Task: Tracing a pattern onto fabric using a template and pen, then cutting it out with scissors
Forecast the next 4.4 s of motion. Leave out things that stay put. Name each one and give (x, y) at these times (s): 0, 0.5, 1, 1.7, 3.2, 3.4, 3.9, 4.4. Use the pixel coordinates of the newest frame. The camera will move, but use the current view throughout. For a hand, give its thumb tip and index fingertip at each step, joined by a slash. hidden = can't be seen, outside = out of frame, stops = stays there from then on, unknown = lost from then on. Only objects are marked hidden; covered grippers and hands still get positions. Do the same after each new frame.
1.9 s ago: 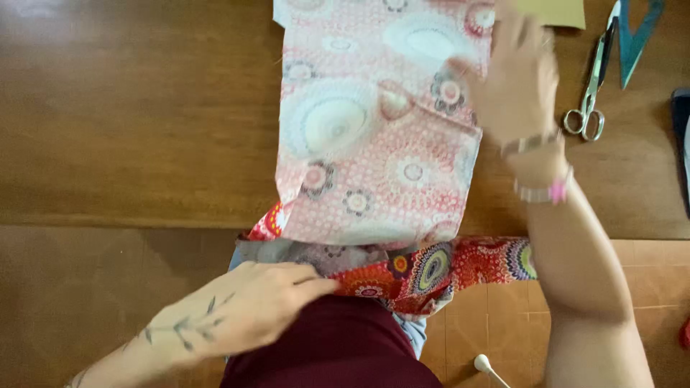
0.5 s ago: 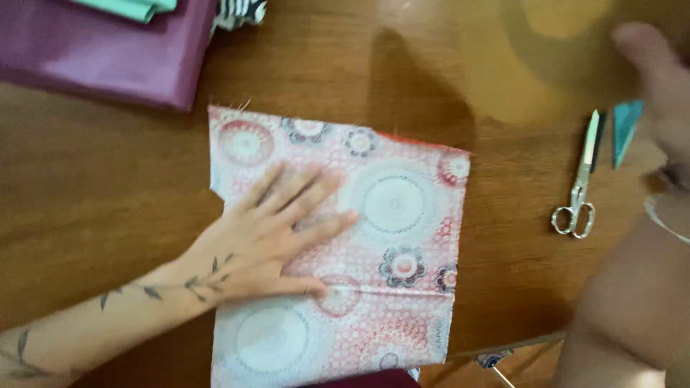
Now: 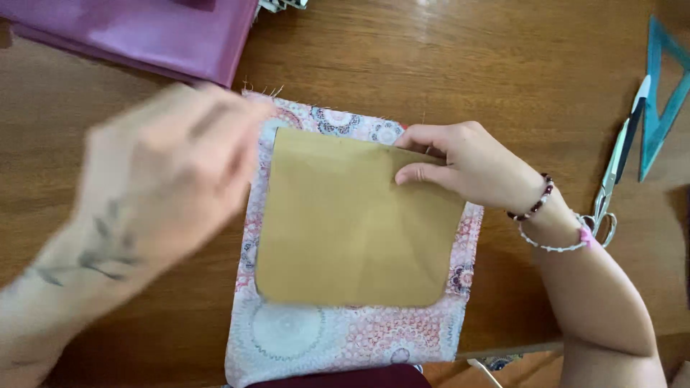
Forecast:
tan cardboard template: (358, 218) (368, 203) (370, 198) stops
left hand: (245, 117)/(271, 113) (366, 253)/(387, 177) (367, 244)/(387, 174) (362, 221)/(377, 155) (353, 256)/(378, 151) (355, 256)/(378, 151) (322, 280)/(369, 157) (415, 250)/(446, 170)
right hand: (395, 179)/(400, 165) (412, 149)/(412, 127) (387, 254)/(410, 153) (389, 242)/(411, 150) (400, 266)/(415, 156) (401, 278)/(416, 158) (411, 287)/(415, 160) (409, 288)/(421, 157)

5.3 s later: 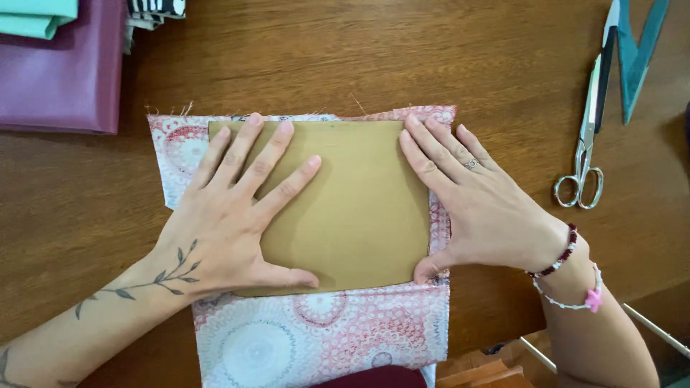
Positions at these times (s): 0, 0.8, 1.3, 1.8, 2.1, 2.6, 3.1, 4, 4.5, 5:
left hand: (319, 289)/(320, 160) (317, 294)/(326, 169) (343, 273)/(360, 158) (301, 294)/(326, 177) (297, 294)/(325, 177) (296, 297)/(321, 175) (298, 297)/(325, 174) (378, 210)/(394, 182) (405, 229)/(425, 146) (404, 226)/(424, 145)
right hand: (412, 289)/(401, 134) (375, 290)/(377, 153) (378, 288)/(374, 156) (385, 269)/(378, 155) (391, 285)/(383, 154) (392, 288)/(393, 143) (388, 283)/(394, 141) (380, 286)/(386, 161) (582, 81)/(600, 77) (595, 85)/(625, 77)

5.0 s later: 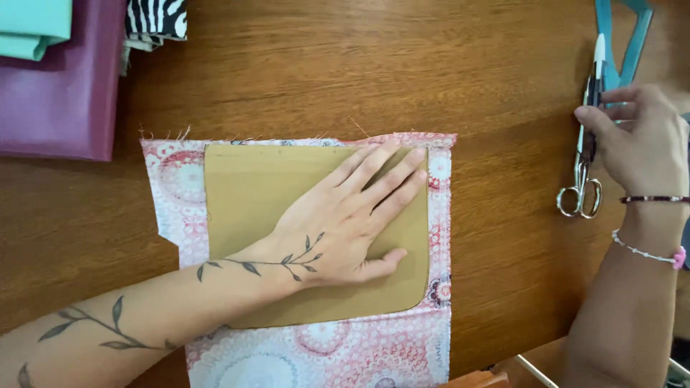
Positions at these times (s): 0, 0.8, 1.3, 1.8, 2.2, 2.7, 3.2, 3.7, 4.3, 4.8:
black pen with white cap: (596, 95) (540, 140) (532, 149) (558, 137) (563, 142) (539, 164) (543, 164) (474, 219) (466, 220) (353, 131)
left hand: (407, 253)/(426, 173) (406, 254)/(428, 171) (408, 255)/(428, 169) (407, 256)/(430, 170) (411, 287)/(427, 171) (410, 286)/(424, 172) (410, 288)/(424, 172) (408, 287)/(421, 177) (317, 292)/(282, 177) (320, 295)/(278, 174)
right hand: (579, 110)/(605, 103) (458, 144)/(485, 136) (451, 148)/(480, 143) (491, 137)/(523, 134) (474, 144)/(480, 145) (450, 155)/(456, 155) (451, 159)/(457, 157) (410, 229)/(432, 147) (418, 268)/(426, 158) (286, 99)/(311, 151)

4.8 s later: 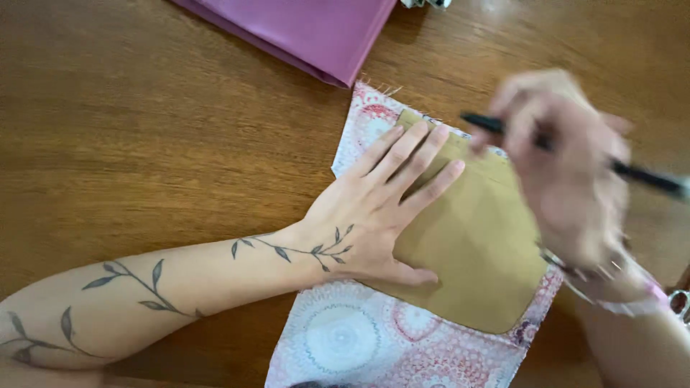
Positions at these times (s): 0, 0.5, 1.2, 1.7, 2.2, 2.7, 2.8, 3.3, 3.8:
black pen with white cap: (588, 156) (525, 103) (528, 100) (529, 102) (535, 98) (529, 117) (535, 120) (535, 128) (528, 123)
right hand: (573, 105)/(520, 156) (436, 107)/(444, 107) (435, 107)/(442, 111) (438, 103)/(443, 108) (442, 102)/(449, 106) (435, 108)/(441, 113) (446, 117)/(446, 118) (445, 118)/(444, 119) (439, 111)/(444, 114)

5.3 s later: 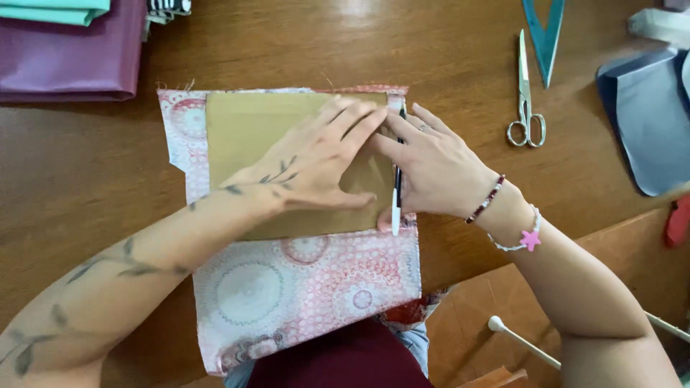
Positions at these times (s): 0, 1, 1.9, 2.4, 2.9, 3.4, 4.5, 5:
black pen with white cap: (399, 172) (498, 195) (484, 186) (484, 175) (486, 177) (484, 180) (486, 184) (479, 192)
left hand: (371, 202)/(383, 111) (383, 213)/(383, 107) (391, 213)/(391, 111) (393, 215)/(390, 109) (392, 214)/(392, 110) (394, 180)/(392, 112) (393, 186)/(393, 112) (395, 195)/(391, 109)
right hand: (379, 237)/(367, 134) (432, 188)/(450, 187) (412, 184)/(415, 184) (411, 176)/(412, 177) (411, 179)/(413, 180) (412, 181)/(412, 182) (408, 187)/(412, 191) (411, 191)/(412, 197)

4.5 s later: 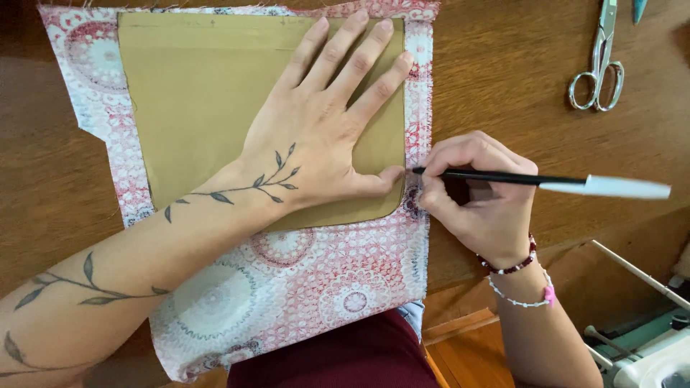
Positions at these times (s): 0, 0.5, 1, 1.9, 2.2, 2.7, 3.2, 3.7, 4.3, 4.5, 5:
black pen with white cap: (539, 181) (529, 195) (545, 205) (524, 214) (522, 225) (519, 235) (514, 238) (509, 241) (517, 242) (511, 243) (492, 251)
left hand: (401, 169)/(409, 56) (403, 183)/(408, 52) (404, 186)/(404, 55) (399, 191)/(404, 55) (399, 195)/(403, 55) (399, 199)/(401, 53) (399, 205)/(402, 54) (398, 201)/(403, 53) (396, 204)/(403, 57) (386, 206)/(405, 66) (392, 211)/(405, 68)
right hand: (423, 173)/(428, 180) (427, 182)/(428, 193) (441, 185)/(443, 189) (431, 189)/(433, 193) (429, 198)/(430, 204) (423, 210)/(422, 215) (415, 217)/(417, 224) (411, 219)/(412, 226) (413, 219)/(420, 224) (409, 220)/(414, 225) (393, 229)/(398, 231)

